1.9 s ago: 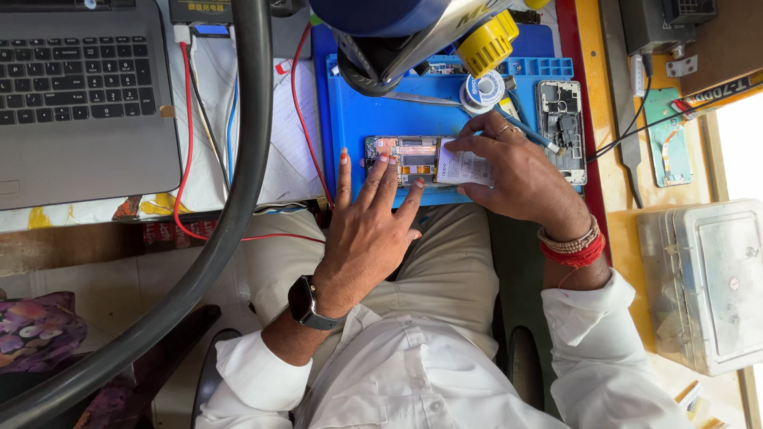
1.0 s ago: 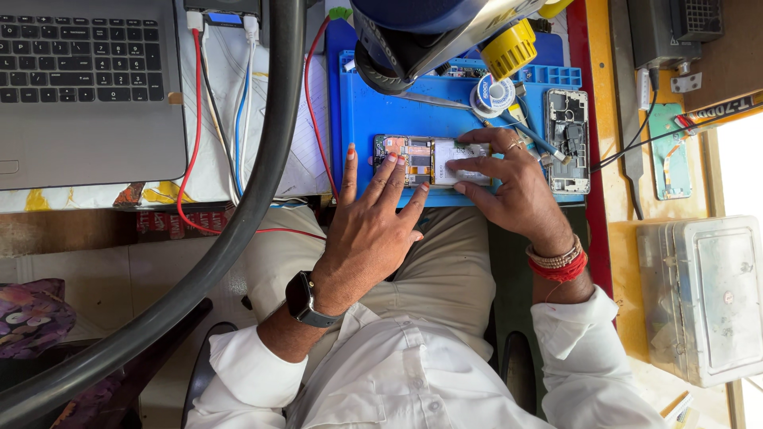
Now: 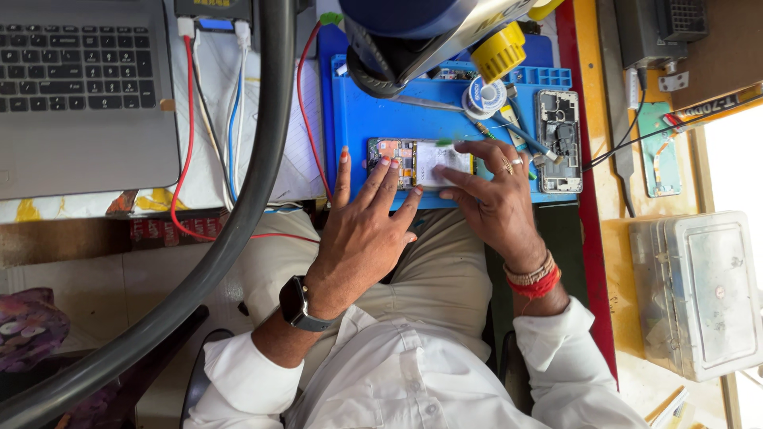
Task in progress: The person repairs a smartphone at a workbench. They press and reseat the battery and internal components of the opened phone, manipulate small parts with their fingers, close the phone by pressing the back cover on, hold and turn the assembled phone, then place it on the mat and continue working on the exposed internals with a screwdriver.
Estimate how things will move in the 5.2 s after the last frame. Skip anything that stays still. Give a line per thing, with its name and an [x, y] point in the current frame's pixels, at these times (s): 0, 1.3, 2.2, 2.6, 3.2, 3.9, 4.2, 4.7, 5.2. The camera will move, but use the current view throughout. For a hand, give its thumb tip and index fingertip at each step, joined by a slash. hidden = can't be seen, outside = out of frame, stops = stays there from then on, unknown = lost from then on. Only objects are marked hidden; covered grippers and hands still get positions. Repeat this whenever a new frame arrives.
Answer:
left hand: [416, 239]/[418, 191] [412, 239]/[417, 193] [413, 235]/[415, 193] [415, 238]/[415, 190] [419, 211]/[419, 168] [431, 188]/[423, 165] [407, 181]/[408, 152] [447, 227]/[435, 184] [438, 219]/[427, 184]
right hand: [445, 196]/[442, 174] [441, 186]/[452, 167] [425, 186]/[429, 161] [423, 197]/[417, 168] [433, 195]/[434, 176] [452, 184]/[456, 161] [445, 177]/[451, 160] [446, 175]/[453, 159] [446, 174]/[444, 168]

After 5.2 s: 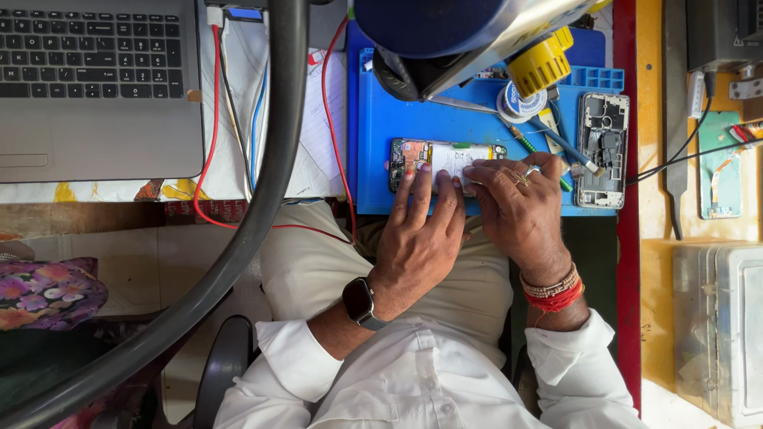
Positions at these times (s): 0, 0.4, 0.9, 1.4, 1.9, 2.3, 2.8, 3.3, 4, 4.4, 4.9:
left hand: [461, 226]/[451, 189] [462, 236]/[455, 184] [462, 239]/[456, 182] [462, 238]/[455, 183] [459, 233]/[454, 181] [459, 237]/[454, 182] [462, 246]/[456, 183] [470, 250]/[454, 183] [459, 208]/[453, 179] [450, 188]/[454, 155] [447, 186]/[455, 161]
right hand: [472, 180]/[471, 174] [470, 170]/[455, 161] [441, 169]/[431, 152] [443, 170]/[430, 149] [444, 171]/[428, 148] [443, 176]/[432, 155] [480, 151]/[458, 121] [479, 168]/[464, 138] [466, 202]/[454, 156] [460, 204]/[454, 159] [609, 141]/[619, 137]

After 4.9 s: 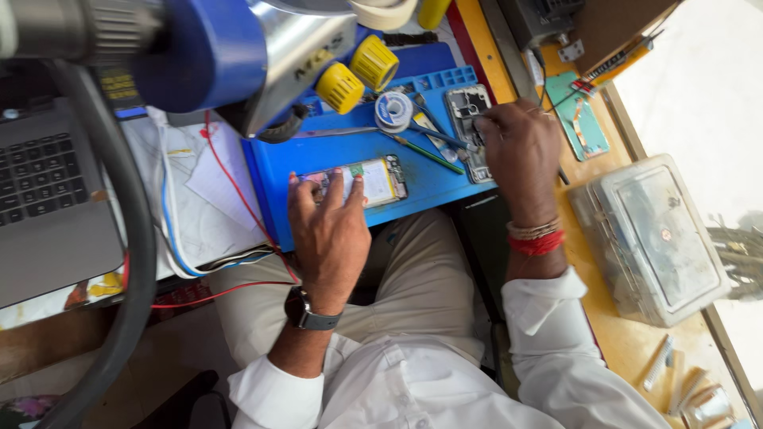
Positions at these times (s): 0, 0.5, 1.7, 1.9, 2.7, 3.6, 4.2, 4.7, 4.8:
small black speaker module: [484, 126] [485, 125] [496, 108] [469, 109] [322, 143] stops
blue-handled brush: [440, 137] [440, 137] [440, 137] [440, 137] [440, 137] [433, 153] stops
right hand: [479, 123]/[485, 118] [481, 130]/[495, 122] [506, 102]/[494, 103] [479, 107]/[472, 108] [481, 129]/[485, 121] [453, 176]/[460, 171] [469, 183]/[512, 149] [468, 183]/[524, 138] [469, 183]/[519, 142]

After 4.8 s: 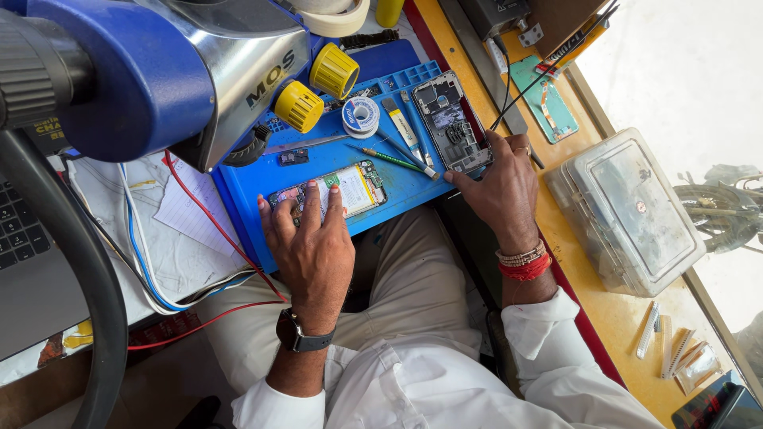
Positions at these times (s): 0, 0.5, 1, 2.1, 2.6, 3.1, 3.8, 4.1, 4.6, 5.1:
silver phone mid-frame: [453, 122] [454, 114] [439, 124] [322, 210] [263, 264] [208, 271] [168, 211] [166, 222] [162, 224] [163, 228]
small black speaker module: [293, 156] [293, 156] [293, 156] [293, 156] [293, 156] [292, 155] [412, 176] [406, 183] [407, 185] [422, 177]
left hand: [339, 212]/[332, 190] [340, 212]/[333, 189] [338, 212]/[333, 189] [316, 235]/[312, 225] [266, 287]/[278, 278] [218, 291]/[223, 289] [204, 217]/[194, 227] [213, 223]/[191, 229] [213, 229]/[185, 228] [263, 240]/[238, 235]
right hand: [447, 178]/[490, 132] [483, 143]/[489, 128] [484, 145]/[482, 130] [385, 218]/[378, 199] [334, 207]/[328, 195] [289, 163]/[297, 151] [415, 173]/[412, 157] [414, 178]/[411, 166] [416, 187]/[412, 171] [419, 189]/[422, 159]

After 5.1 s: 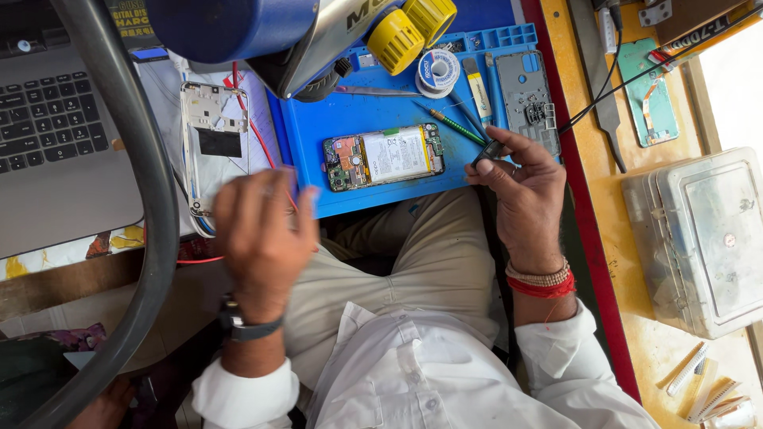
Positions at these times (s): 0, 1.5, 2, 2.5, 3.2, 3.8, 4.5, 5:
small black speaker module: [488, 154] [463, 132] [454, 119] [436, 156] [437, 157] [436, 158] stops
left hand: [310, 185]/[288, 174] [397, 169]/[406, 148] [393, 170]/[405, 150] [396, 167]/[406, 150] [396, 167]/[406, 149] [398, 169]/[417, 147] [402, 177]/[428, 151] [403, 177]/[427, 149]
right hand: [481, 167]/[492, 134] [468, 130]/[469, 115] [458, 116]/[461, 102] [442, 151]/[441, 138] [438, 151]/[439, 138] [435, 154]/[434, 135] [450, 155]/[453, 145] [447, 178]/[437, 151]

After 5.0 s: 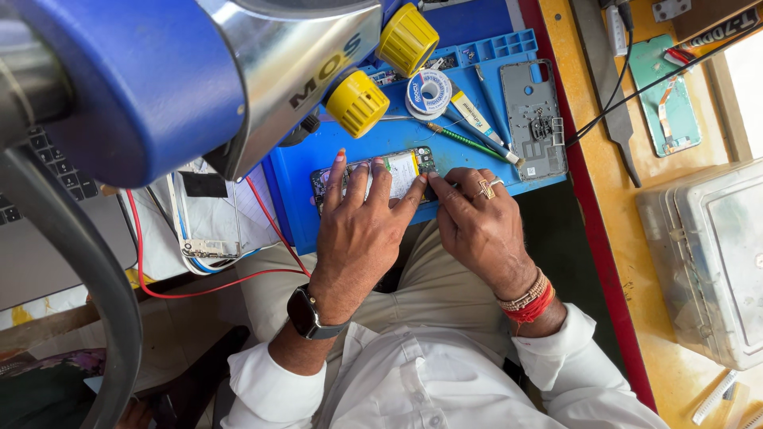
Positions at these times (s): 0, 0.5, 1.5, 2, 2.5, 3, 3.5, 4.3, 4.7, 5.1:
left hand: [398, 203]/[421, 174] [395, 205]/[420, 174] [396, 203]/[422, 174] [397, 202]/[421, 173] [402, 201]/[420, 169] [414, 212]/[421, 174] [435, 231]/[427, 183] [436, 229]/[429, 180] [427, 214]/[413, 169] [408, 194]/[399, 157]
right hand: [445, 202]/[431, 176] [445, 203]/[429, 175] [458, 184]/[430, 158] [454, 203]/[428, 177] [463, 201]/[428, 176] [462, 190]/[429, 172] [458, 190]/[432, 172] [446, 171]/[421, 155] [461, 155]/[433, 138] [461, 133]/[438, 125]

